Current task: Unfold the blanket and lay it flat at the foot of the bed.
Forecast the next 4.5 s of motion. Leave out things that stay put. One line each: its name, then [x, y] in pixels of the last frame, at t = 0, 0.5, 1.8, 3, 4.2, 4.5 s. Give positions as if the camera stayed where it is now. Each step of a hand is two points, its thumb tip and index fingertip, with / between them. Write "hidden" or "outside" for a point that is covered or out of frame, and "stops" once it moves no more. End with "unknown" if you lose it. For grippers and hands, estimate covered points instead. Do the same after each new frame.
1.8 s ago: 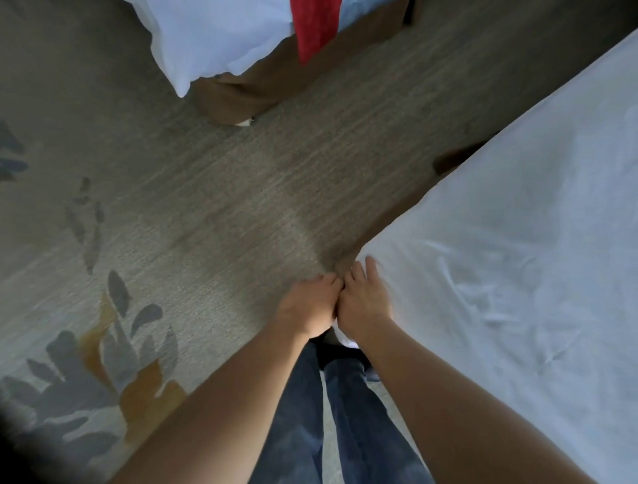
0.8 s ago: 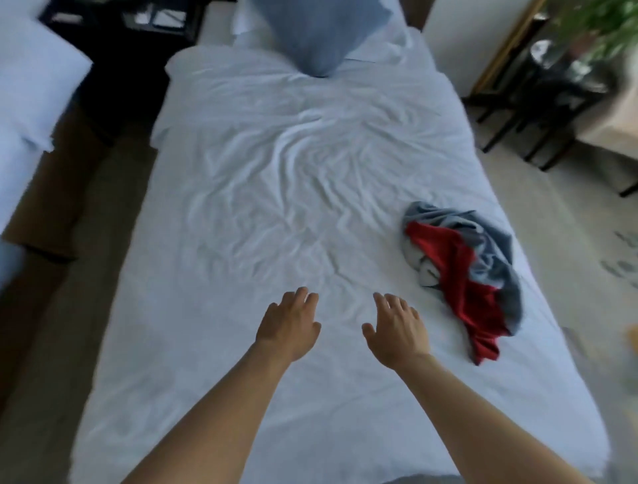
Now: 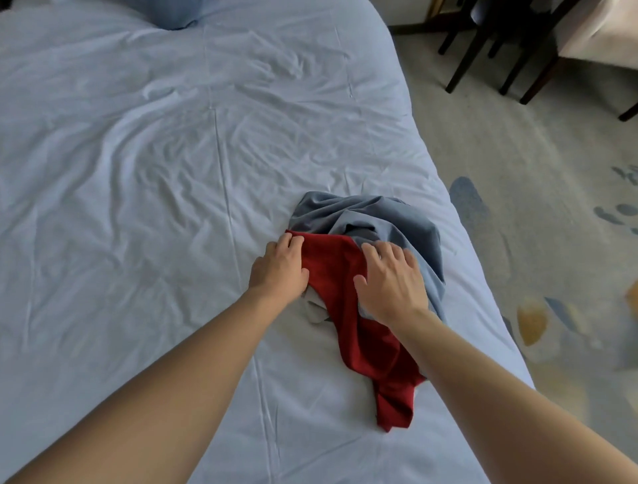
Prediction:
blue-grey blanket with red stripe: [357, 279] [369, 287] [155, 311] [4, 414] outside outside
left hand: [301, 264]/[299, 238] [326, 272]/[322, 280] outside outside outside outside
right hand: [362, 275]/[367, 253] [318, 217]/[318, 199] [30, 296]/[27, 294] outside outside outside

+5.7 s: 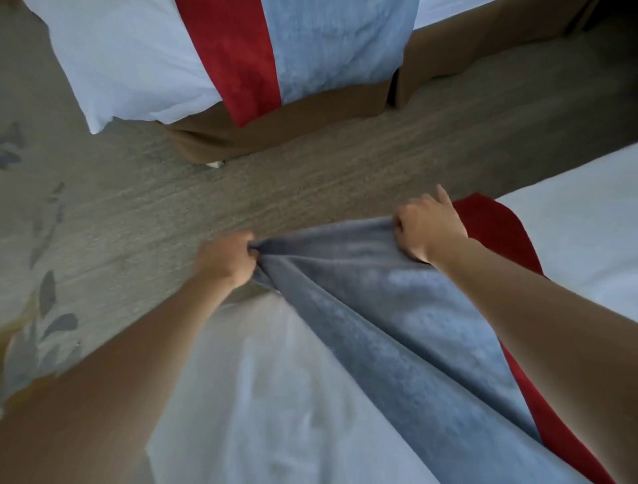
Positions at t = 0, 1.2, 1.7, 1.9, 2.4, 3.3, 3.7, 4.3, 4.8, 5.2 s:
blue-grey blanket with red stripe: [439, 334] outside outside outside outside outside outside outside outside outside
left hand: [252, 246]/[250, 250] outside outside outside outside outside outside outside outside outside
right hand: [404, 223]/[401, 226] outside outside outside outside outside outside outside outside outside

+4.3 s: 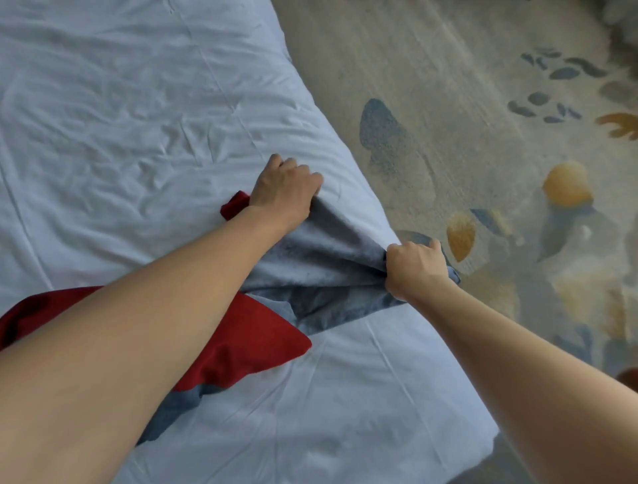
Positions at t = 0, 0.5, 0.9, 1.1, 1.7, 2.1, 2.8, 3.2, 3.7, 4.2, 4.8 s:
blue-grey blanket with red stripe: [254, 324] [224, 324] [240, 322] [308, 246] [207, 290] [105, 356] [65, 359] [103, 319] [140, 239] [175, 219] [226, 187]
left hand: [308, 195]/[315, 198] [257, 244]/[232, 242] [279, 212]/[282, 218] [342, 138]/[344, 145] [215, 259]/[194, 264] [207, 355]/[198, 348] [172, 316]/[165, 315] [113, 221]/[105, 224] [95, 164]/[94, 169] [171, 155]/[160, 133] [242, 85]/[243, 88]
right hand: [400, 277]/[396, 272] [373, 281]/[380, 270] [392, 266]/[394, 266] [435, 242]/[438, 243] [299, 252]/[299, 238] [284, 291]/[282, 291] [281, 278]/[277, 271] [277, 197]/[271, 193] [281, 114]/[274, 113] [305, 132]/[306, 129] [341, 110]/[344, 108]

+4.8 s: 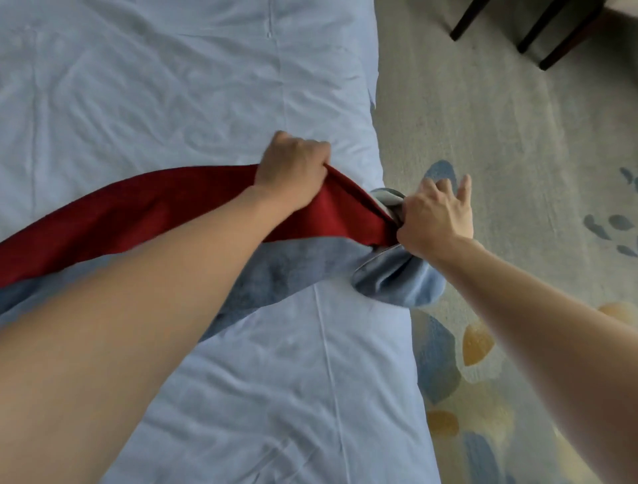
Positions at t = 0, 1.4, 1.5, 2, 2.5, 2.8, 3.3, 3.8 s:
blue-grey blanket with red stripe: [254, 259] [238, 250] [243, 240] [198, 254] [171, 302] [158, 342] [228, 288] [285, 280]
left hand: [313, 161]/[313, 161] [295, 135]/[290, 134] [283, 114]/[280, 112] [336, 258]/[334, 238] [325, 321]/[320, 324] [318, 361]/[311, 354] [387, 252]/[365, 219] [439, 292]/[428, 283]
right hand: [410, 221]/[415, 215] [419, 162]/[408, 159] [424, 136]/[415, 132] [382, 225]/[376, 220] [362, 305]/[375, 284] [376, 350]/[384, 326] [417, 337]/[421, 322] [439, 317]/[444, 306]

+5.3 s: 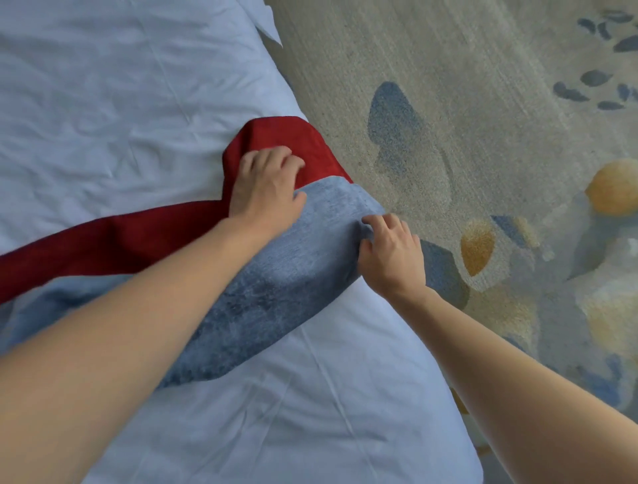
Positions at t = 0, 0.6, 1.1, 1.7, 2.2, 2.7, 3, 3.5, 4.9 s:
blue-grey blanket with red stripe: [234, 284] [83, 333] [49, 344] [77, 331] [60, 344] outside outside outside outside
left hand: [297, 193]/[296, 166] [205, 391]/[202, 376] [167, 346]/[158, 348] [176, 361]/[179, 360] [182, 374]/[184, 368] outside outside outside outside
right hand: [371, 240]/[367, 223] [276, 368]/[266, 351] [237, 335]/[238, 329] [262, 339]/[258, 338] [218, 397]/[214, 367] [2, 389]/[2, 369] outside outside outside

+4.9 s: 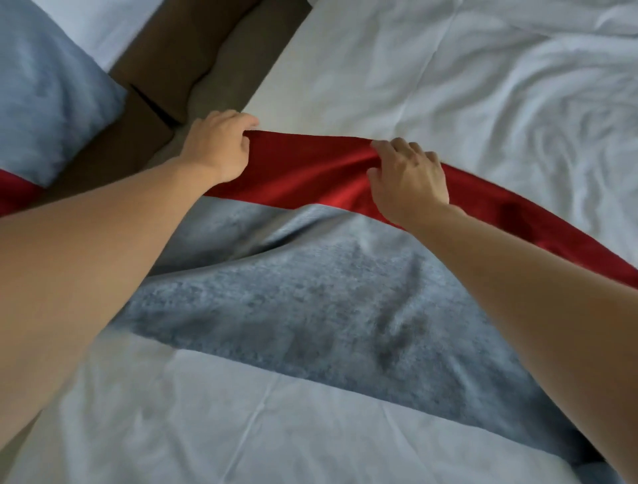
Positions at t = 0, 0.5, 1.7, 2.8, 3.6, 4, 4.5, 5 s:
blue-grey blanket with red stripe: [349, 274] [333, 263] [418, 295] [496, 341] [628, 436] [620, 419] outside [618, 449]
left hand: [241, 135]/[255, 120] [248, 80]/[255, 79] [251, 334]/[247, 331] [465, 448]/[479, 435] [531, 458]/[545, 464] outside outside outside
right hand: [379, 164]/[378, 141] [377, 142]/[374, 122] [414, 373]/[404, 370] outside outside outside outside outside

